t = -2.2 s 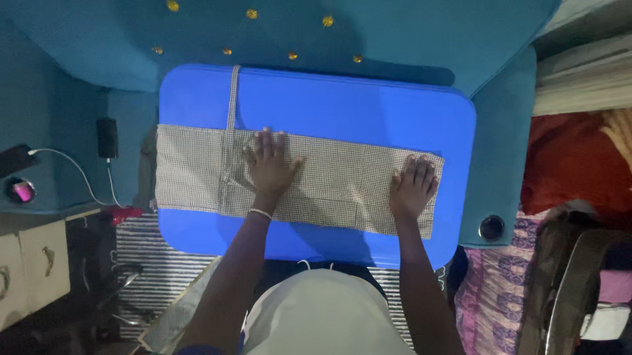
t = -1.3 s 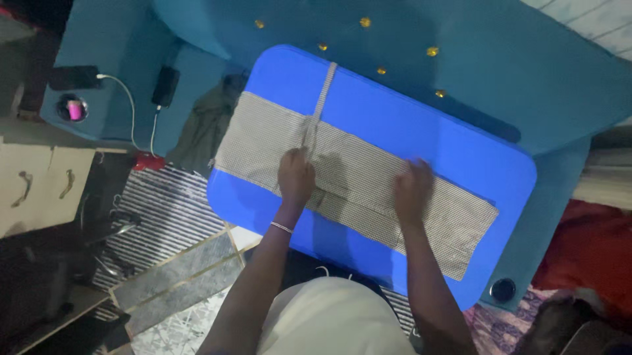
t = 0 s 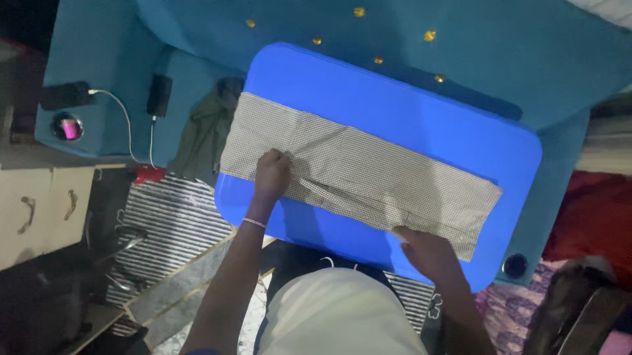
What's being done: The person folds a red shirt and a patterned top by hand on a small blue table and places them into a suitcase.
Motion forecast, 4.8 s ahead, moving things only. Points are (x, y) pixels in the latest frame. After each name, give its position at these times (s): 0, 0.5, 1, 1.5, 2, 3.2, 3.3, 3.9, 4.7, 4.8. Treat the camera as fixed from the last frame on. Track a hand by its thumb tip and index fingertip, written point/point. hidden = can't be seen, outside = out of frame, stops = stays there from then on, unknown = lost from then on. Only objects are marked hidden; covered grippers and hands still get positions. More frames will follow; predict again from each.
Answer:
left hand: (287, 167)/(285, 168) (291, 168)/(290, 165) (288, 166)/(288, 162) (286, 166)/(288, 164) (306, 172)/(305, 155) (200, 167)/(202, 168) (193, 166)/(196, 162) (261, 192)/(263, 190) (214, 180)/(216, 183) (218, 180)/(217, 183)
right hand: (402, 246)/(396, 229) (471, 244)/(466, 232) (467, 239)/(466, 230) (469, 239)/(471, 232) (450, 235)/(467, 222) (419, 221)/(432, 210) (414, 220)/(427, 208) (401, 214)/(404, 201) (293, 187)/(289, 173) (290, 185)/(287, 170)

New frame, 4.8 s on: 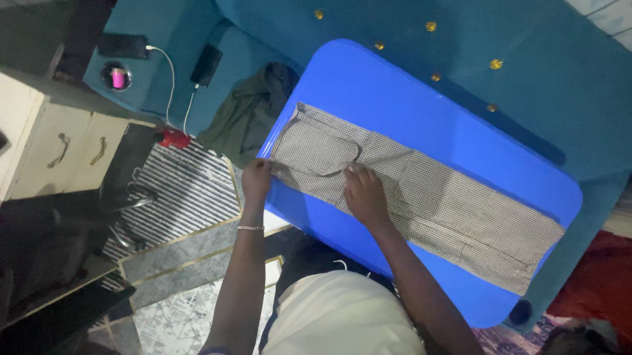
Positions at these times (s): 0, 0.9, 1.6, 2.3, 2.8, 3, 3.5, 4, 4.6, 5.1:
black-and-white checkered apron: (411, 197) (410, 196) (410, 196) (410, 200) (405, 197) (406, 199) (405, 198) (392, 205) (366, 217) (360, 220)
left hand: (271, 161)/(268, 163) (269, 177)/(269, 172) (281, 181)/(276, 178) (277, 172)/(271, 175) (271, 178)/(266, 171) (271, 181)/(266, 175) (267, 183)/(262, 182) (276, 189)/(268, 191) (278, 190)/(271, 192) (253, 182)/(248, 184)
right hand: (346, 184)/(346, 169) (345, 147)/(345, 135) (360, 157)/(356, 145) (358, 162)/(356, 151) (349, 165)/(341, 152) (357, 175)/(352, 165) (354, 179)/(349, 171) (338, 169)/(333, 161) (306, 137)/(301, 138) (294, 121)/(292, 117)

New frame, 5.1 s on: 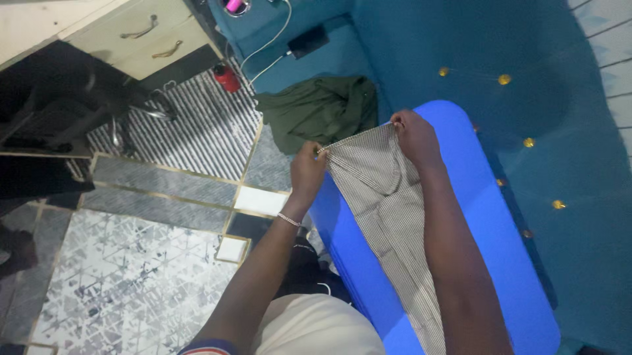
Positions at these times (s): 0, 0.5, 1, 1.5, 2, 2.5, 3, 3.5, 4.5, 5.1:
black-and-white checkered apron: (400, 242) (417, 245) (427, 246) (427, 240) (423, 241) (427, 248) (419, 254) (412, 233) (417, 237) (414, 251)
left hand: (325, 151)/(319, 151) (351, 180)/(346, 172) (389, 245)/(399, 243) (386, 239)/(395, 236) (386, 249)/(389, 242) (379, 216)/(378, 200) (356, 198)/(355, 192) (361, 176)/(367, 160) (388, 257)/(400, 254) (401, 252)/(410, 229)
right hand: (396, 123)/(395, 119) (434, 150)/(430, 144) (457, 213)/(455, 205) (448, 214)/(447, 205) (443, 215)/(448, 204) (441, 199)/(444, 188) (421, 165)/(412, 162) (448, 147)/(442, 140) (458, 247)/(455, 232) (423, 221)/(427, 210)

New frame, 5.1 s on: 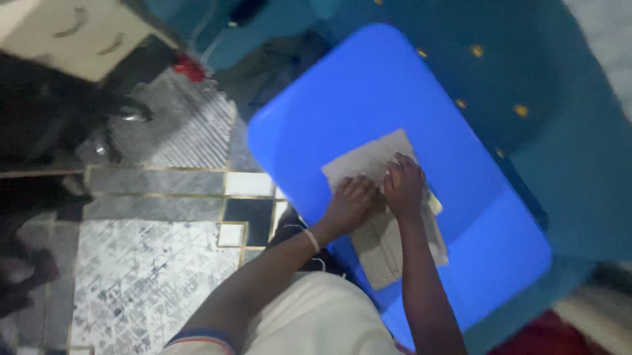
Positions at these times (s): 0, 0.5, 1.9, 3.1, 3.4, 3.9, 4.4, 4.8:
black-and-white checkered apron: (383, 207) (388, 215) (360, 180) (351, 173) (351, 178) (347, 183) (343, 176) (342, 174)
left hand: (370, 210)/(374, 187) (360, 200)/(353, 172) (331, 212)/(336, 205) (349, 176)/(349, 156) (347, 176)/(341, 149) (345, 178)/(334, 153) (347, 177)/(347, 156) (344, 168)/(336, 143)
right hand: (389, 176)/(391, 164) (385, 170)/(389, 154) (409, 209)/(402, 199) (358, 179)/(367, 161) (359, 179)/(373, 160) (359, 182)/(371, 162) (347, 175)/(353, 155) (354, 169)/(365, 151)

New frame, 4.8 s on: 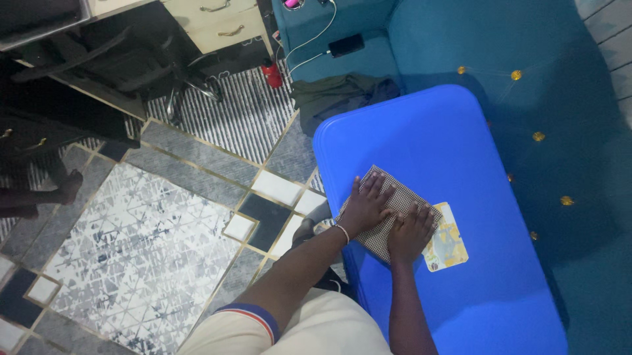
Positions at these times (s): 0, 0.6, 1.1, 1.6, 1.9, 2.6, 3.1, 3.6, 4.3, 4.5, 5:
black-and-white checkered apron: (388, 215) (392, 217) (393, 217) (377, 239) (383, 268) outside outside outside outside outside outside
left hand: (393, 210)/(394, 185) (396, 219)/(402, 201) (403, 202)/(418, 188) (390, 224)/(399, 225) (403, 264)/(424, 268) outside outside outside outside outside outside
right hand: (400, 215)/(416, 203) (396, 220)/(413, 209) (397, 237)/(408, 227) (372, 268)/(379, 262) (374, 294)/(372, 294) outside outside outside outside outside outside

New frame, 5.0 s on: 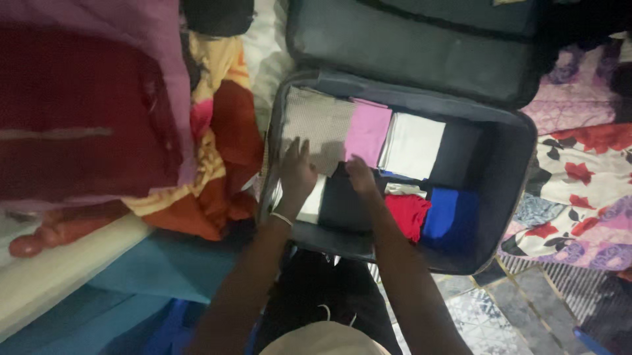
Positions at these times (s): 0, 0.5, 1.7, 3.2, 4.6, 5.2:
black-and-white checkered apron: (316, 128) outside stops
light blue patterned garment: (538, 210) (538, 210) (538, 210) outside (502, 193) (332, 293)
left hand: (311, 166)/(305, 141) (316, 151)/(314, 138) (509, 149)/(511, 143) (534, 198)/(572, 177) (456, 193)/(452, 173) (354, 277)/(346, 261)
right hand: (346, 151)/(346, 138) (356, 178)/(352, 167) (547, 115)/(551, 106) outside (491, 174)/(492, 169) (368, 234)/(374, 237)

